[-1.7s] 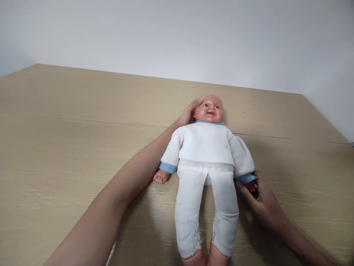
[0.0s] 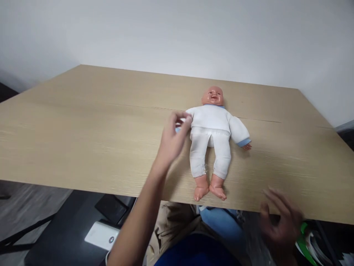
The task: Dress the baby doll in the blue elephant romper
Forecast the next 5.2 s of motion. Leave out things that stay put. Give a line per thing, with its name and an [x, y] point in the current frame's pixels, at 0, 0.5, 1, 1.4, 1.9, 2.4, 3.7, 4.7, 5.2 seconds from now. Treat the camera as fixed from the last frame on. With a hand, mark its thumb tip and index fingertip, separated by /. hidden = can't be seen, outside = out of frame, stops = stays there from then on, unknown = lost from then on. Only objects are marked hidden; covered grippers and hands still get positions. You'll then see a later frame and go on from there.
blue elephant romper: [222, 223] [222, 223] [222, 223] [222, 223] [222, 223] [222, 223] [225, 228] [234, 151] [224, 138]
left hand: [189, 120]/[190, 122] [198, 238]/[196, 230] [206, 235]/[201, 231] [206, 236]/[199, 238] unknown
right hand: [258, 206]/[263, 196] [225, 217]/[225, 203] [223, 214]/[221, 201] [224, 218]/[222, 206] [224, 218]/[223, 211] [224, 216]/[221, 208] unknown

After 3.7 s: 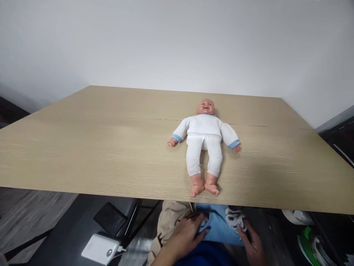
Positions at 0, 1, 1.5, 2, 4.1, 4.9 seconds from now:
blue elephant romper: [221, 224] [215, 144] [210, 137] [211, 135] [212, 133] [210, 149]
left hand: [205, 230]/[207, 221] [205, 115]/[199, 114] [197, 120]/[189, 121] [201, 128]/[194, 123] unknown

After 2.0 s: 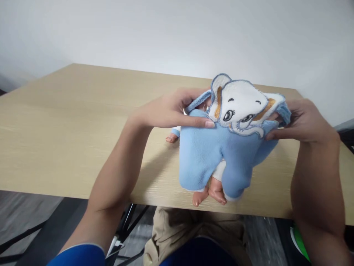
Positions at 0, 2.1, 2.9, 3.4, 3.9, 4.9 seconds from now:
blue elephant romper: [226, 139] [227, 135] [227, 159] [214, 181] [210, 164] [208, 179]
right hand: [258, 140]/[262, 129] [234, 145]/[218, 131] [222, 162]/[215, 147] [211, 181]/[211, 176] [209, 160]/[211, 159] [206, 178]/[207, 172]

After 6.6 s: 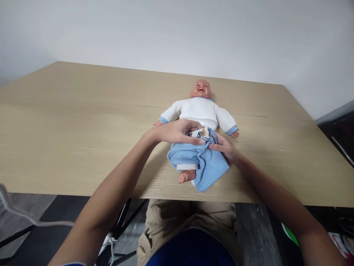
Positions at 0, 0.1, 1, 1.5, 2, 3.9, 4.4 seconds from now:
blue elephant romper: [200, 155] [200, 155] [201, 156] [205, 154] [203, 154] [205, 149] [207, 149]
left hand: [206, 143]/[196, 140] [205, 144]/[194, 139] [198, 159]/[201, 153] [196, 157]/[200, 154] [197, 153]/[202, 151] [201, 156]/[215, 148] [204, 150]/[212, 145]
right hand: [206, 147]/[199, 134] [206, 147]/[199, 135] [213, 139]/[214, 141] [223, 142]/[215, 144] [218, 163]/[221, 162] unknown

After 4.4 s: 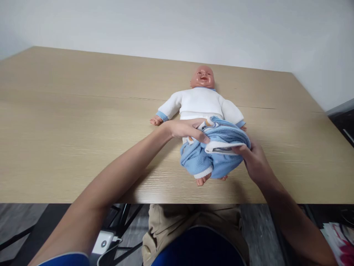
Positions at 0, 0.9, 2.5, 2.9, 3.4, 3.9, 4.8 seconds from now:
blue elephant romper: [214, 148] [215, 176] [207, 159] [203, 148] [202, 147] [198, 145] [197, 142]
left hand: [212, 151]/[219, 143] [214, 173]/[220, 150] [198, 166]/[194, 148] [186, 143]/[183, 138] [182, 137]/[187, 134] [183, 132]/[189, 126] [184, 123]/[178, 127]
right hand: [227, 142]/[224, 140] [229, 183]/[228, 178] [228, 163]/[227, 153] [221, 132]/[221, 129] [219, 133]/[215, 129] [217, 132]/[210, 129] [221, 131]/[220, 128]

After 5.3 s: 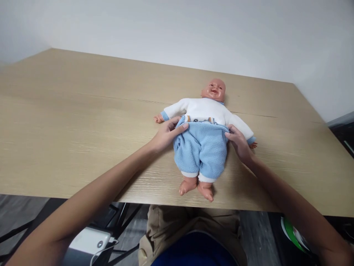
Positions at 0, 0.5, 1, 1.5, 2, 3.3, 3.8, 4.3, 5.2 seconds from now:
blue elephant romper: [201, 146] [202, 144] [203, 143] [203, 142] [204, 139] [203, 136] [200, 139] [202, 140] [203, 139]
left hand: [190, 124]/[185, 128] [197, 114]/[190, 117] [192, 116]/[187, 122] [187, 116]/[185, 121] [189, 116]/[181, 122] [187, 115]/[186, 117] [183, 114]/[179, 120] [187, 112]/[184, 116] [184, 112]/[182, 117]
right hand: [223, 134]/[224, 134] [217, 124]/[220, 125] [220, 126]/[219, 130] [222, 121]/[218, 125] [222, 121]/[222, 124] unknown

